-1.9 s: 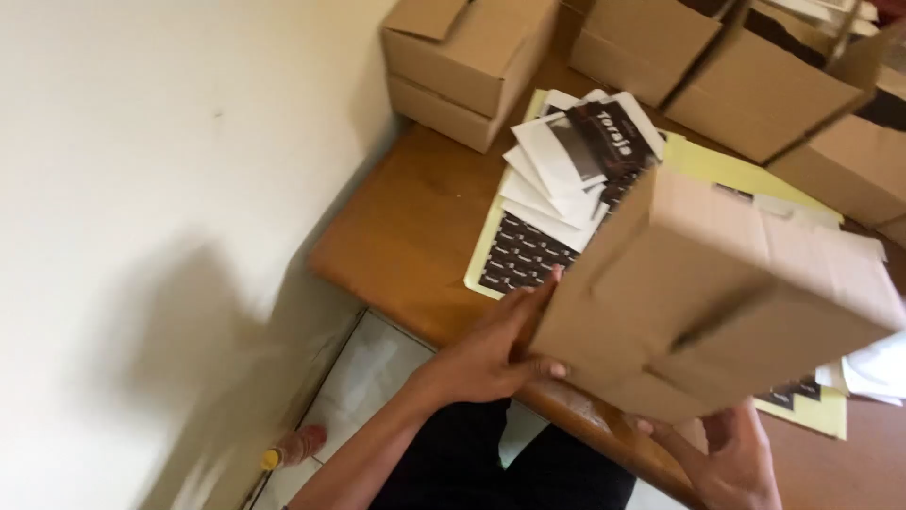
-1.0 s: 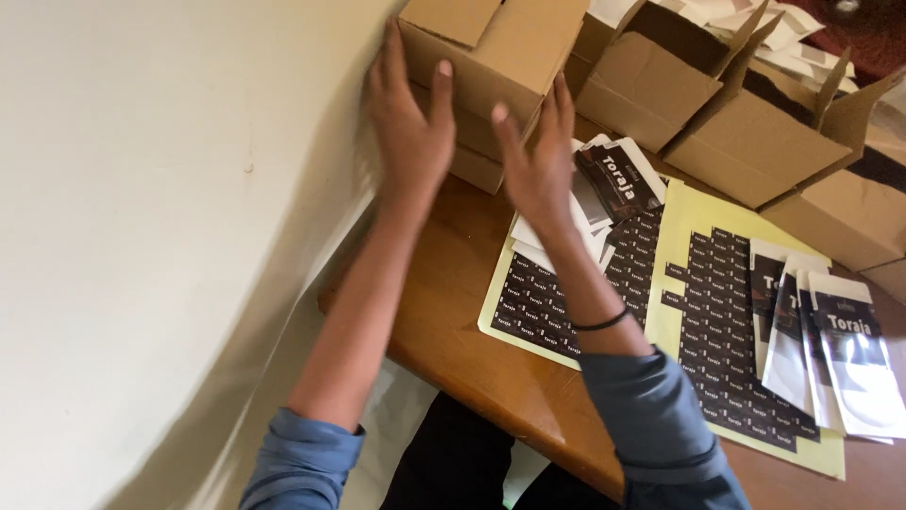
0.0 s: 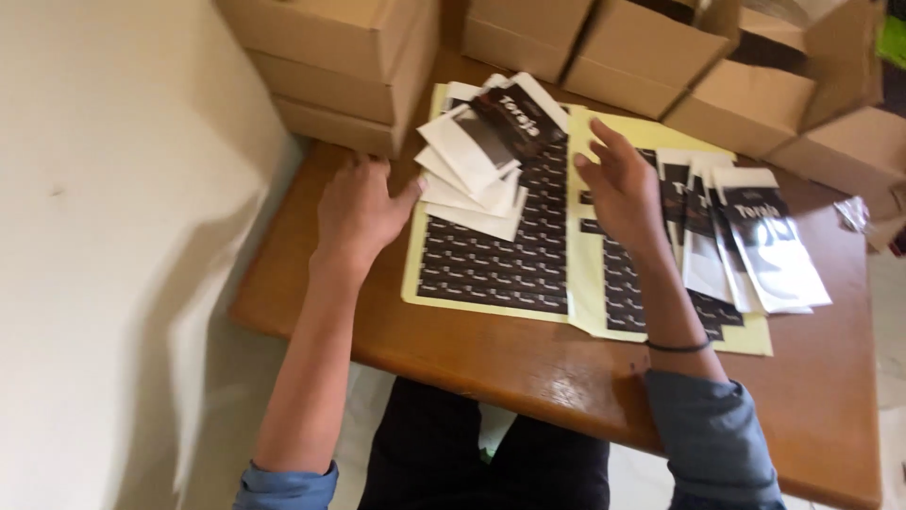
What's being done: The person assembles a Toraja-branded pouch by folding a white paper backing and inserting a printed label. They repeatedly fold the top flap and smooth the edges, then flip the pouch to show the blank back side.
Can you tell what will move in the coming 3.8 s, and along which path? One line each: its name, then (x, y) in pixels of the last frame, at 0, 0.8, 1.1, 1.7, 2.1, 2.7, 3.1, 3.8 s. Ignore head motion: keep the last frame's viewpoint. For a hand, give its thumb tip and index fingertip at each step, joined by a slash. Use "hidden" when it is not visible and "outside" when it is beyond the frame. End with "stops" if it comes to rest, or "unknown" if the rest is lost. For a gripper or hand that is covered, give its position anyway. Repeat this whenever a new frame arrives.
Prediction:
open empty cardboard box: (847, 125) (847, 125) (847, 125) (847, 125) outside (597, 217) (380, 209) (324, 203)
white Toraja pouch with dark label: (772, 238) (757, 229) (767, 234) (753, 246) stops
stack of Toraja pouches: (704, 227) (711, 228) (724, 233) (709, 224) stops
left hand: (427, 184)/(393, 184) (729, 219)/(687, 180) (737, 190)/(730, 165) (844, 181)/(834, 120) (886, 191)/(867, 129) (516, 304)/(486, 242) (282, 308)/(228, 263) (350, 264)/(324, 225)
right hand: (577, 162)/(594, 123) (747, 214)/(771, 225) (770, 203)/(777, 228) outside outside (689, 325)/(727, 296) (500, 301)/(510, 267) (393, 248)/(391, 223)

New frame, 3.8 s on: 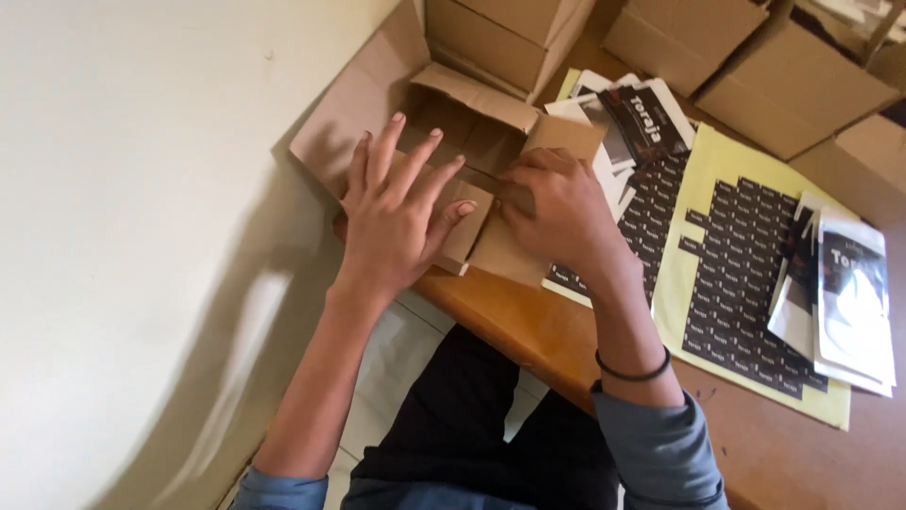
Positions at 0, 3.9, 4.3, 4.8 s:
open empty cardboard box: (446, 149) (360, 173) stops
white Toraja pouch with dark label: (854, 297) (844, 248) (817, 205) (804, 208)
left hand: (474, 203)/(458, 162) outside (854, 200)/(773, 157) (757, 289)/(758, 233)
right hand: (499, 208)/(503, 184) (786, 260)/(900, 260) (744, 223)/(861, 214) (762, 223)/(833, 230)

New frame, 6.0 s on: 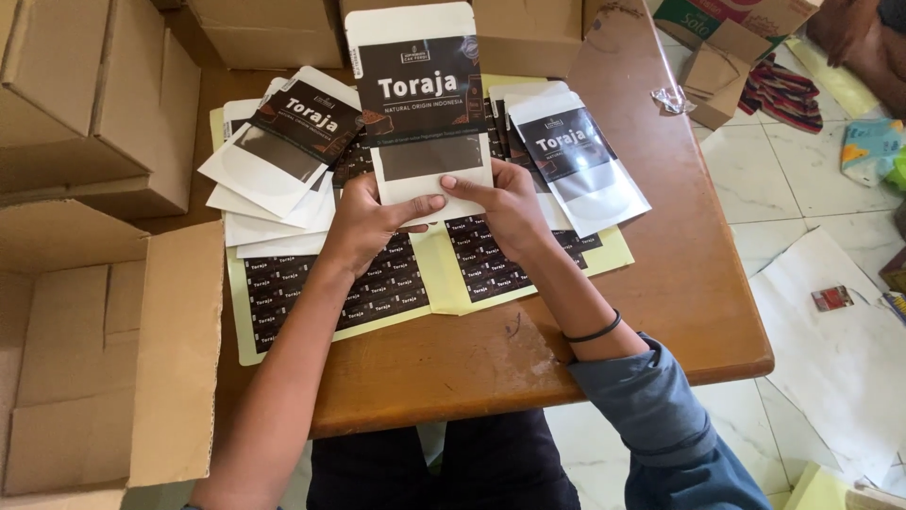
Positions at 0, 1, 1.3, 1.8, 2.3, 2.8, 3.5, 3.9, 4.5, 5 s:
white Toraja pouch with dark label: (422, 113) (404, 107) (416, 87) (418, 88) (418, 89) (433, 99) (419, 127) (418, 133) (421, 149) (422, 158)
left hand: (446, 199)/(433, 182) (407, 170)/(401, 169) (424, 174)/(421, 176) (426, 179)/(420, 182) (426, 179)/(418, 181) (435, 188)/(429, 185) (412, 187)/(406, 193) (426, 172)/(419, 185) (430, 179)/(422, 183) (417, 165)/(418, 188)
right hand: (435, 181)/(444, 170) (428, 181)/(434, 190) (442, 175)/(447, 183) (441, 174)/(444, 183) (445, 175)/(447, 182) (439, 173)/(443, 167) (431, 190)/(435, 176) (428, 186)/(437, 177) (432, 184)/(443, 183) (438, 175)/(446, 182)

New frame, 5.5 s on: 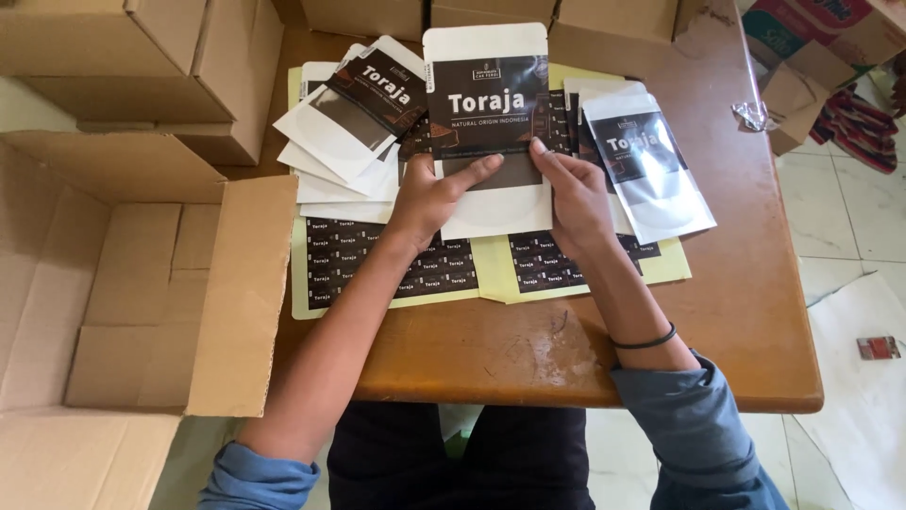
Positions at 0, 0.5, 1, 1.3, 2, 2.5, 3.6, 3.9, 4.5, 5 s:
white Toraja pouch with dark label: (490, 127) (498, 125) (493, 125) (498, 121) (501, 132) (500, 153) (505, 187) (505, 193) (503, 199) (499, 201)
left hand: (506, 156)/(494, 159) (509, 161)/(498, 162) (503, 155)/(493, 162) (509, 152)/(499, 161) (500, 152)/(493, 169) (502, 152)/(491, 168) (520, 167)/(500, 190) (485, 167)/(477, 182) (498, 150)/(490, 158) (494, 147)/(487, 157)
right hand: (530, 141)/(516, 162) (515, 160)/(519, 165) (521, 147)/(516, 157) (521, 152)/(518, 161) (506, 163)/(514, 167) (505, 163)/(512, 167) (511, 163)/(519, 171) (508, 170)/(518, 175) (511, 162)/(521, 168) (523, 153)/(530, 164)

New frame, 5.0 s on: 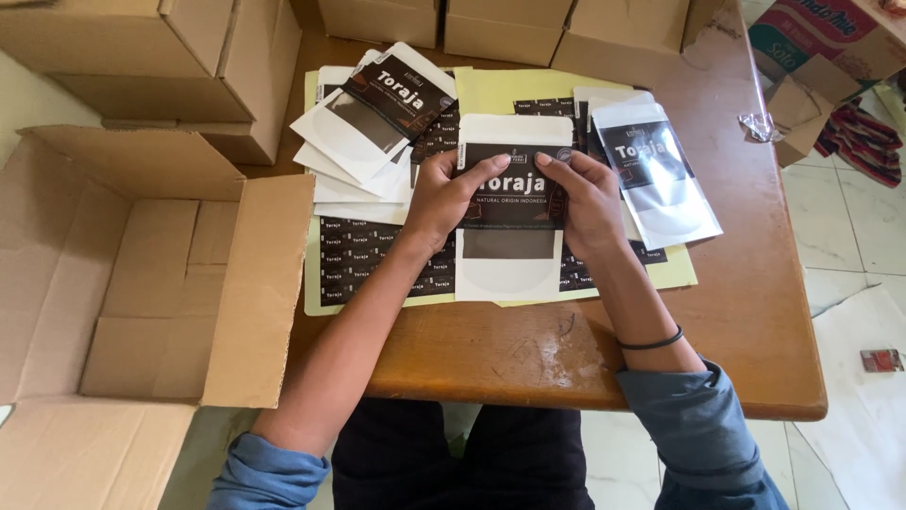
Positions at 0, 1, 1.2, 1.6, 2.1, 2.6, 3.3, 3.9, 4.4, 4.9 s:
white Toraja pouch with dark label: (511, 204) (512, 178) (511, 174) (514, 150) (516, 134) (515, 111) (514, 105) (515, 90) stops
left hand: (508, 151)/(500, 161) (530, 172)/(501, 187) (528, 163)/(512, 172) (517, 160)/(506, 167) (517, 160)/(510, 165) (508, 167)/(497, 168) (501, 181)/(490, 180) (522, 176)/(510, 175) (515, 164)/(506, 168) (515, 162)/(508, 160)
right hand: (535, 157)/(541, 169) (531, 155)/(535, 165) (520, 158)/(529, 166) (522, 156)/(525, 165) (518, 163)/(525, 172) (516, 173)/(521, 167) (510, 190)/(516, 171) (512, 174)/(518, 180) (525, 163)/(528, 167) (533, 160)/(533, 167)

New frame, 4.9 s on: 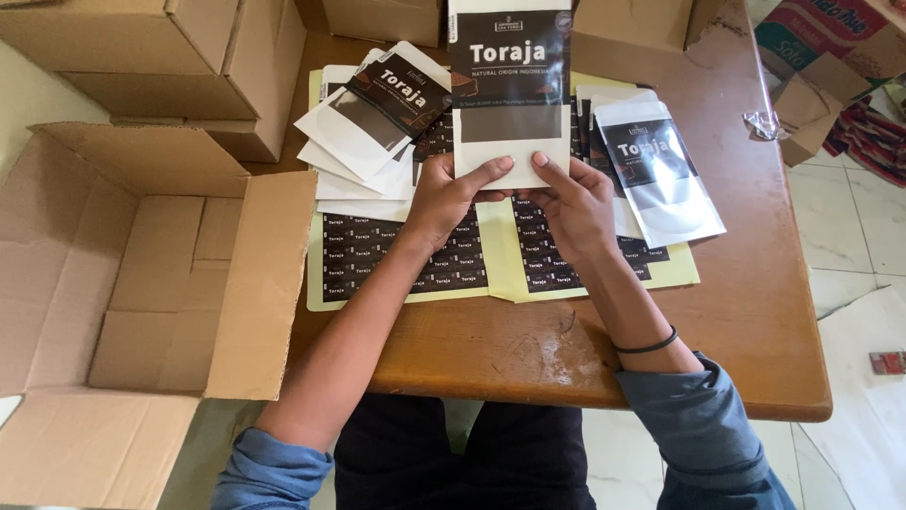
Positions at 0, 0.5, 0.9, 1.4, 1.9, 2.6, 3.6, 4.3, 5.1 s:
white Toraja pouch with dark label: (511, 82) (519, 89) (523, 93) (521, 107) (526, 117) (527, 120) (524, 137) (516, 154) (513, 174)
left hand: (515, 158)/(509, 157) (507, 150)/(507, 165) (488, 155)/(487, 184) (504, 163)/(492, 185) (527, 161)/(515, 173) (525, 164)/(515, 169) (517, 153)/(502, 172) (522, 157)/(494, 179) (522, 164)/(509, 173)

